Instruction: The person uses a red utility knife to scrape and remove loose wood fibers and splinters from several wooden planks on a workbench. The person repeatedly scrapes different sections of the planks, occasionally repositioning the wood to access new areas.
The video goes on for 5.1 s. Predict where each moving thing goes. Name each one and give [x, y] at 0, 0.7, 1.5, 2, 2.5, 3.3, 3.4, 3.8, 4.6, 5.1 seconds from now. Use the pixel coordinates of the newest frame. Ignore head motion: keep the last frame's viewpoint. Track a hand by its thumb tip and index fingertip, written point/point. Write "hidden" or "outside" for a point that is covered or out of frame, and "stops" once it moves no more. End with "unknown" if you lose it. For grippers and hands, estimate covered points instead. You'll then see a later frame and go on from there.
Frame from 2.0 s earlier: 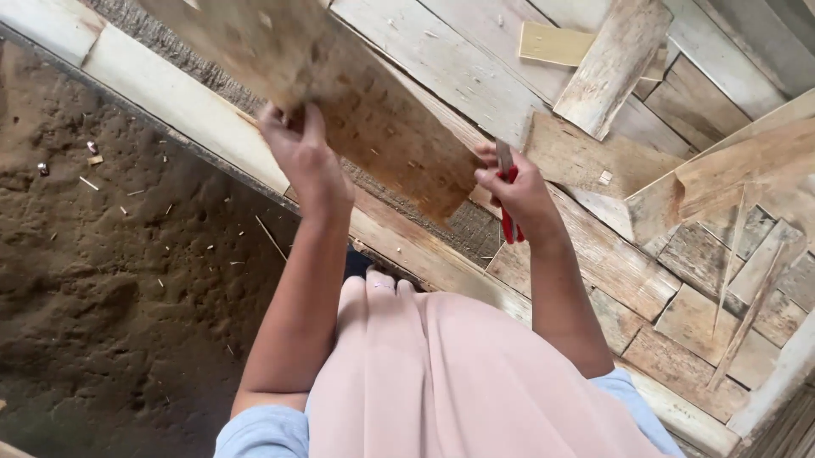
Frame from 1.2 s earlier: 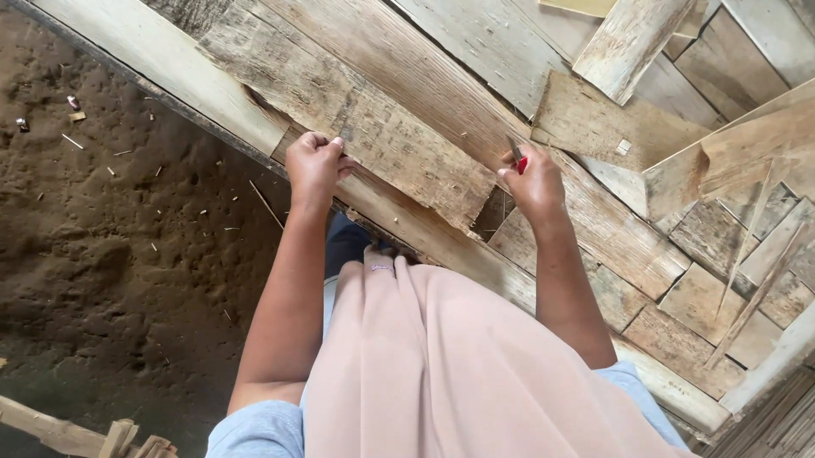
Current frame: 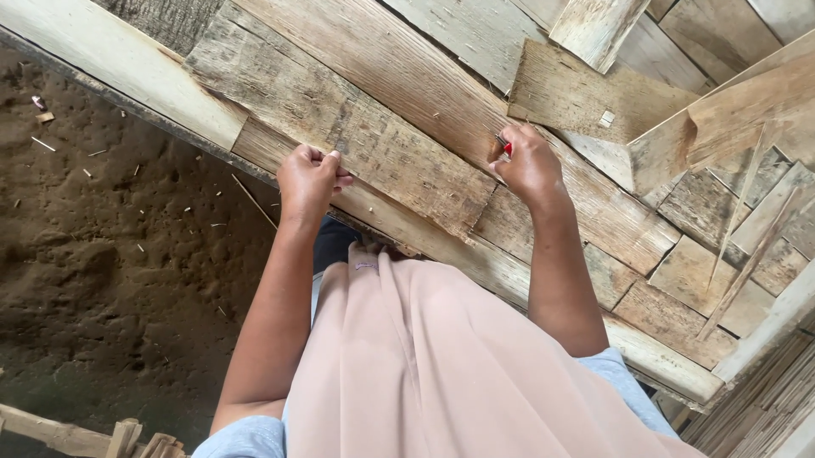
red utility knife: [508, 149] [504, 156] [503, 156] [521, 168] [503, 155] [320, 97] [263, 61] [233, 73] [224, 76] [246, 60]
weathered brown thin wood plank: [341, 123] [342, 124] [343, 125] [334, 108] stops
left hand: [333, 153]/[332, 161] [337, 155]/[334, 167] [407, 147]/[388, 101] [409, 148]/[390, 98] [409, 147]/[389, 98] [283, 123]/[242, 87] [286, 122]/[246, 86] [286, 127]/[236, 83] [280, 129]/[221, 83] [255, 64]/[257, 53]
right hand: [496, 171]/[499, 160] [490, 177]/[497, 156] [492, 181]/[497, 159] [494, 179]/[498, 158] [492, 170]/[497, 149] [286, 80]/[294, 80] [247, 67]/[262, 64] [229, 78]/[240, 60] [226, 81]/[234, 65] [245, 86]/[259, 82]

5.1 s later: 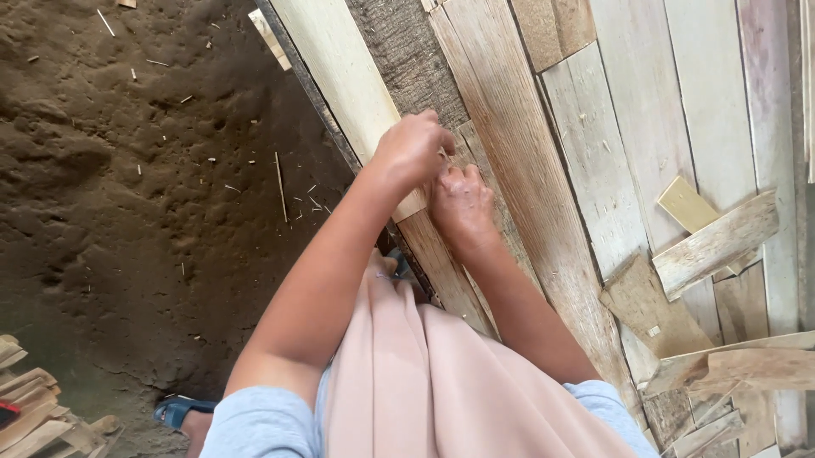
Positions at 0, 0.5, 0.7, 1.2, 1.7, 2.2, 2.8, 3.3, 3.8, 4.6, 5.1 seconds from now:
red utility knife: [444, 163] [444, 179] [444, 186] [444, 203] [450, 211] [464, 226] [471, 238] [477, 235] [457, 221] [464, 231] [521, 278]
left hand: [443, 164]/[451, 159] [460, 137]/[458, 134] [441, 144]/[450, 142] [451, 156]/[449, 154] [443, 176]/[450, 141] [429, 176]/[454, 150] [442, 170]/[451, 167] [456, 176]/[453, 153] [449, 175]/[450, 157] [433, 172]/[448, 173] [445, 184]/[468, 154]
right hand: [432, 182]/[441, 181] [441, 185]/[444, 194] [435, 184]/[447, 202] [448, 211]/[448, 178] [447, 217]/[456, 189] [464, 233]/[469, 225] [460, 240]/[468, 229] [465, 238]/[478, 249] [458, 229]/[458, 202] [441, 246]/[468, 211] [501, 296]/[514, 277]

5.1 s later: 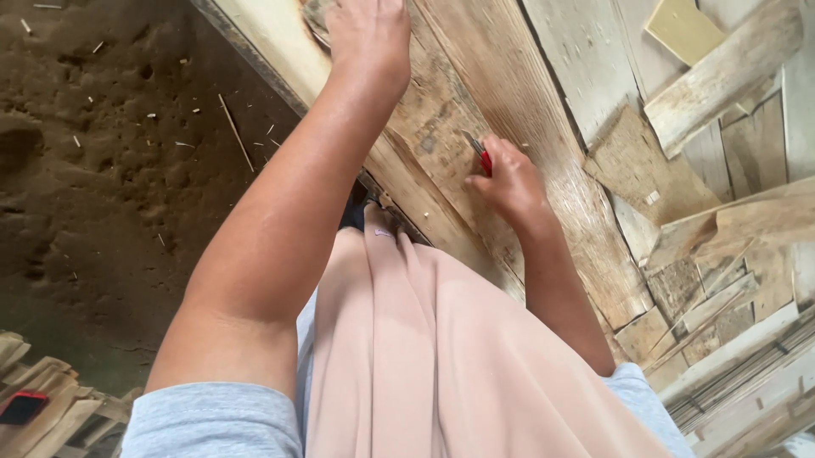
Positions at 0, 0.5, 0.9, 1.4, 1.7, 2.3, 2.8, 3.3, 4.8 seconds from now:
red utility knife: [485, 159] [494, 171] [501, 223] [509, 224] [515, 237] [525, 262] [536, 277] [544, 291] [517, 265]
left hand: [371, 54]/[391, 5] [443, 163]/[466, 145] [439, 192]/[471, 179] [440, 192]/[478, 173] [442, 191]/[477, 169] [479, 212]/[473, 167] [442, 196]/[473, 166] [442, 194]/[474, 166] [469, 210]/[471, 165]
right hand: [465, 184]/[477, 160] [477, 187]/[488, 169] [482, 247]/[503, 227] [496, 236]/[504, 235] [512, 242]/[516, 232] [500, 243]/[500, 241] [516, 261]/[507, 255] [525, 274]/[516, 270] [494, 257]/[503, 251]

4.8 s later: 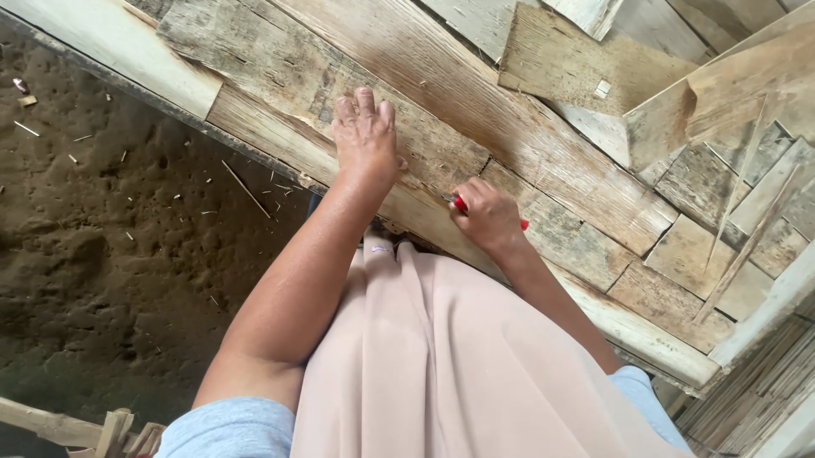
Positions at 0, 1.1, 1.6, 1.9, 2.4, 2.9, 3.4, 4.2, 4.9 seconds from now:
red utility knife: [481, 210] [410, 154] [390, 114] [324, 95] [313, 90] [305, 90] [267, 77] [225, 59] [243, 71]
weathered brown thin wood plank: [326, 89] [322, 95] [315, 93] [311, 93] [308, 80] [305, 75] [313, 76] stops
left hand: [398, 167]/[378, 120] [325, 109]/[325, 98] [294, 81]/[305, 54] [276, 78]/[292, 65] [180, 25]/[163, 10] [176, 27]/[185, 26] [185, 67]/[195, 25] [187, 94]/[204, 13] [178, 104]/[205, 15]
right hand: [456, 210]/[460, 200] [403, 163]/[405, 145] [370, 102]/[371, 103] [319, 101]/[322, 90] [307, 96]/[318, 96] [300, 97]/[311, 93] [268, 84]/[279, 88] [224, 65]/[247, 70] [245, 76]/[264, 84]

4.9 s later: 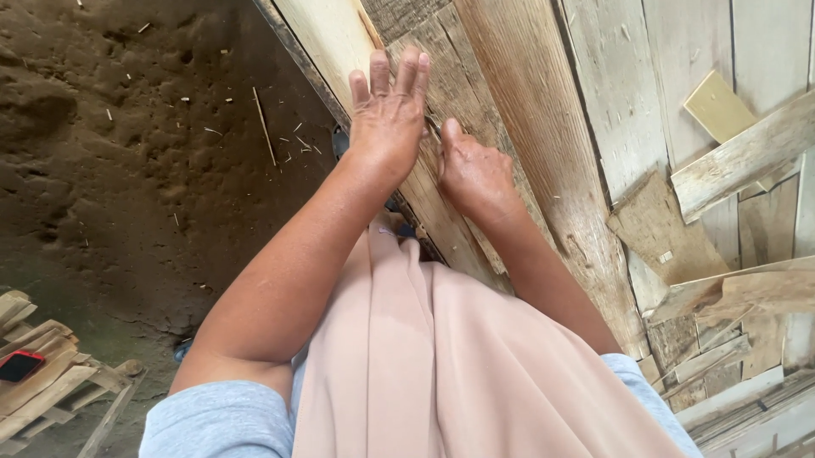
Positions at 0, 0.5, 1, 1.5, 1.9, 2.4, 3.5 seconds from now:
red utility knife: [438, 131] [481, 170] [473, 175] [449, 148] [434, 141] [436, 149] [463, 176]
left hand: [363, 129]/[427, 59] [411, 127]/[425, 53] [419, 107]/[439, 95] [449, 121]/[454, 77] [447, 110]/[457, 74] [454, 100]/[463, 80] [445, 141]/[445, 90]
right hand: [440, 140]/[448, 150] [468, 189]/[486, 153] [467, 189]/[483, 154] [444, 155]/[456, 121] [438, 142]/[441, 108] [444, 155]/[448, 135] [472, 187]/[474, 191]

